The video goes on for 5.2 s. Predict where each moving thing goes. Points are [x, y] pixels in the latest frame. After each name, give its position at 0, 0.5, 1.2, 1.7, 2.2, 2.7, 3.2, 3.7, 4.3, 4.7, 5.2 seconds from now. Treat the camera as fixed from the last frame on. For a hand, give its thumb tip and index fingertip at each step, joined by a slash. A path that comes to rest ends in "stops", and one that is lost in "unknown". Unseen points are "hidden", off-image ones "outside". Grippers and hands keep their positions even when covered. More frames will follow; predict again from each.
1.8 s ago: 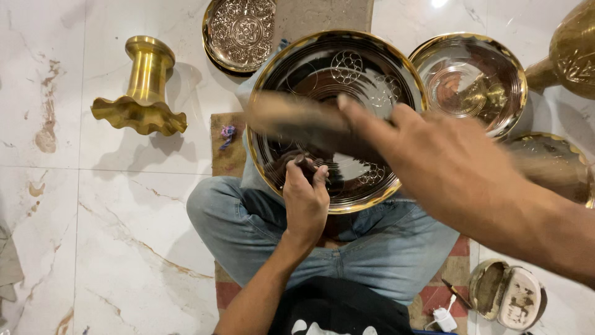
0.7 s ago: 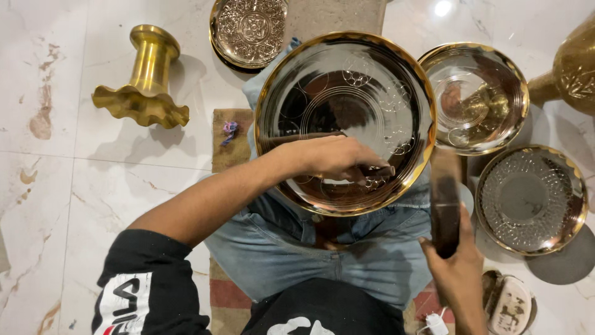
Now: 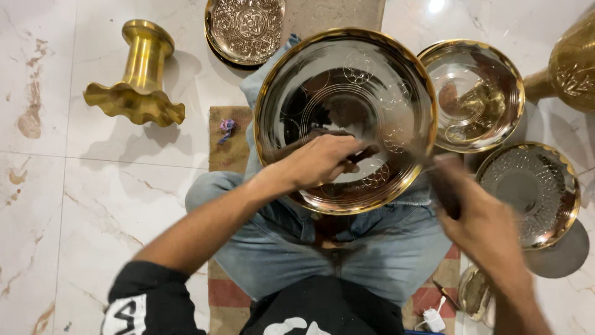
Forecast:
long wooden mallet stick: [441, 179] [378, 126] [366, 110] [415, 140] [470, 157] [450, 188] [480, 187] [438, 158] [413, 137] [371, 115] [425, 147]
small metal engraving chisel: [363, 154] [312, 158] [307, 162] [317, 161] [361, 156] [346, 137] [361, 161] [345, 159] [310, 171] [308, 168] [337, 160]
left hand: [352, 168]/[372, 147] [327, 162]/[314, 154] [325, 161]/[312, 160] [331, 158]/[323, 148] [356, 172]/[366, 151] [352, 156]/[358, 126] [350, 176]/[372, 153] [340, 170]/[355, 146] [325, 169]/[312, 164] [324, 170]/[311, 163] [342, 172]/[341, 151]
right hand: [434, 210]/[446, 167] [399, 145]/[358, 99] [381, 137]/[366, 65] [427, 144]/[363, 113] [444, 187]/[480, 152] [436, 215]/[473, 172] [439, 198]/[491, 173] [444, 187]/[447, 138] [430, 153]/[362, 117] [396, 145]/[367, 72] [446, 176]/[422, 125]

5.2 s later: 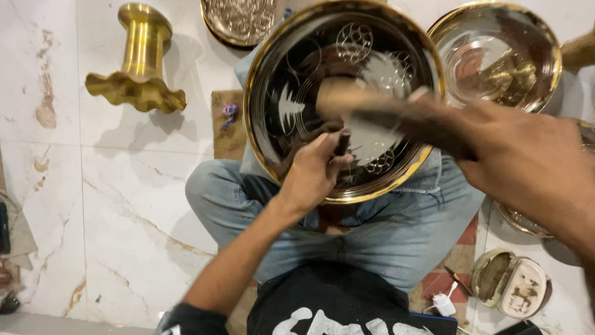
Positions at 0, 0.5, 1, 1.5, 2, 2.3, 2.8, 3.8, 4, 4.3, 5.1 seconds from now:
long wooden mallet stick: [437, 128] [430, 200] [452, 223] [458, 209] [458, 120] [409, 124] [404, 136] [429, 118] [430, 119] [454, 119] [428, 216]
small metal engraving chisel: [341, 143] [377, 167] [378, 139] [380, 157] [347, 135] [319, 143] [302, 162] [322, 150] [332, 141] [355, 138] [385, 177]
left hand: [346, 156]/[345, 133] [366, 187]/[388, 168] [373, 159]/[401, 129] [362, 173]/[394, 154] [349, 152]/[355, 124] [326, 149]/[320, 136] [321, 157]/[307, 158] [338, 149]/[327, 146] [343, 148]/[336, 133] [360, 155]/[360, 133] [364, 186]/[390, 176]
right hand: [459, 159]/[433, 103] [427, 226]/[452, 194] [416, 237]/[476, 216] [425, 216]/[453, 198] [448, 154]/[475, 92] [445, 124]/[387, 95] [401, 141]/[329, 110] [448, 125]/[363, 87] [466, 139]/[412, 104] [458, 159]/[470, 120] [425, 231]/[455, 210]

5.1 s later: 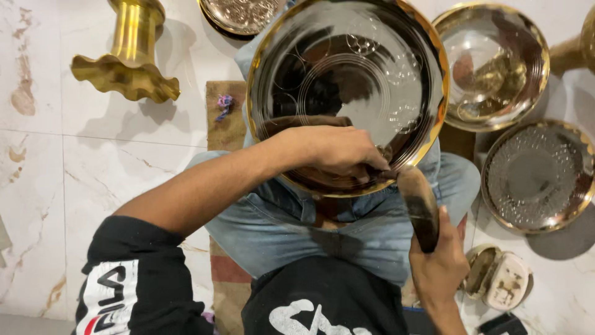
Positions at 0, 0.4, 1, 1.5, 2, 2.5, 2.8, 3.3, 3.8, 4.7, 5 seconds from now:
long wooden mallet stick: [421, 212] [480, 209] [476, 207] [459, 197] [438, 221] [430, 231] [429, 228] [447, 200] [505, 107] [472, 146] [428, 187]
small metal engraving chisel: [381, 173] [384, 153] [315, 110] [305, 103] [287, 108] [291, 101] [297, 98] [343, 106] [355, 115] [369, 132] [372, 140]
left hand: [360, 182]/[385, 173] [360, 163]/[392, 149] [332, 127]/[325, 98] [328, 118]/[317, 94] [308, 121]/[295, 103] [311, 112]/[300, 94] [317, 109]/[306, 92] [357, 125]/[356, 88] [358, 132]/[365, 101] [363, 150]/[384, 123] [363, 150]/[397, 137]
right hand: [417, 227]/[447, 206] [428, 216]/[484, 201] [423, 218]/[443, 213] [418, 215]/[445, 207] [409, 229]/[424, 223] [401, 238]/[415, 234] [402, 229]/[416, 230] [407, 215]/[440, 199] [446, 146]/[495, 94] [442, 179]/[466, 148] [417, 213]/[450, 176]

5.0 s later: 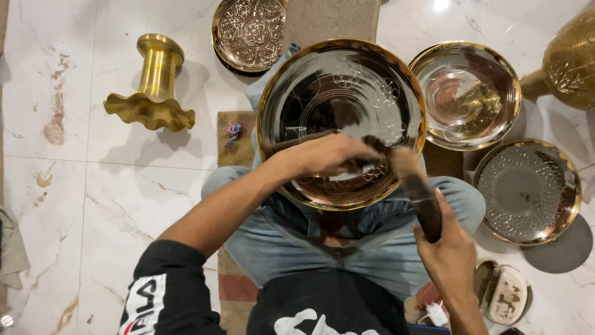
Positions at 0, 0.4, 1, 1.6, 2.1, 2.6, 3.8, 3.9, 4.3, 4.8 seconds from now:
long wooden mallet stick: [423, 203] [487, 188] [407, 115] [382, 109] [431, 152] [446, 210] [420, 141] [382, 125] [406, 146] [419, 138]
small metal engraving chisel: [367, 160] [368, 151] [332, 144] [317, 153] [347, 149] [368, 170] [330, 147] [321, 150] [308, 172] [328, 154]
left hand: [360, 169]/[390, 157] [362, 165]/[384, 141] [340, 155]/[336, 135] [329, 158]/[317, 146] [354, 160]/[355, 137] [356, 182]/[382, 166] [334, 159]/[332, 135] [329, 159]/[321, 142] [323, 167]/[309, 161] [334, 162]/[333, 146]
right hand: [414, 228]/[442, 192] [437, 197]/[487, 177] [437, 149]/[403, 112] [398, 141]/[374, 74] [430, 168]/[436, 128] [418, 221]/[446, 186] [430, 147]/[406, 106] [424, 136]/[380, 107] [390, 145]/[330, 125] [427, 160]/[399, 106]

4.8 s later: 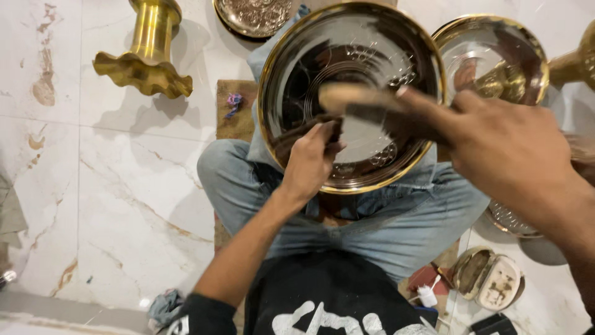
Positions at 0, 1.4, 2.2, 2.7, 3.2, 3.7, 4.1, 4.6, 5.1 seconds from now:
long wooden mallet stick: [432, 121] [440, 145] [381, 115] [418, 119] [399, 110] [438, 135] [465, 194] [450, 201] [437, 136]
small metal engraving chisel: [333, 132] [358, 132] [312, 143] [314, 153] [319, 138] [347, 138] [373, 160] [345, 125] [339, 136]
left hand: [338, 141]/[339, 124] [349, 146]/[368, 122] [326, 146]/[315, 141] [328, 150]/[317, 147] [334, 147]/[324, 141] [348, 150]/[352, 132] [368, 173]/[387, 152] [356, 141]/[354, 108] [341, 148]/[351, 125]
right hand: [438, 145]/[414, 84] [434, 169]/[464, 117] [415, 123]/[358, 85] [404, 132]/[342, 101] [415, 127]/[379, 66] [442, 154]/[431, 92] [431, 201]/[474, 170] [417, 227]/[467, 198] [463, 166]/[441, 112]

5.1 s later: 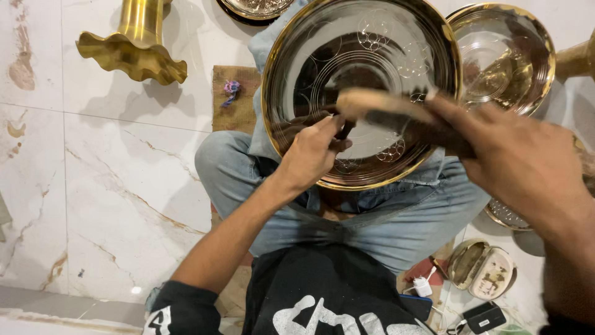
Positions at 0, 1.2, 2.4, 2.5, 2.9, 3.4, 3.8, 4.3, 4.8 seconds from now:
long wooden mallet stick: [442, 130] [432, 175] [422, 226] [426, 226] [416, 220] [444, 170] [401, 81] [436, 124] [463, 200]
small metal engraving chisel: [342, 128] [245, 128] [386, 179] [385, 182] [383, 173] [322, 143] [316, 140] [336, 134] [366, 160]
left hand: [344, 141]/[355, 118] [260, 125]/[244, 118] [360, 184]/[395, 182] [359, 185]/[393, 184] [363, 183]/[394, 174] [342, 150]/[327, 131] [333, 145]/[317, 125] [338, 149]/[346, 123] [360, 176]/[381, 161]
right hand: [467, 161]/[447, 105] [453, 178]/[402, 152] [394, 250]/[441, 225] [399, 249]/[448, 229] [407, 247]/[436, 219] [425, 206]/[467, 154] [403, 121]/[421, 40] [437, 149]/[425, 110] [421, 214]/[467, 191]

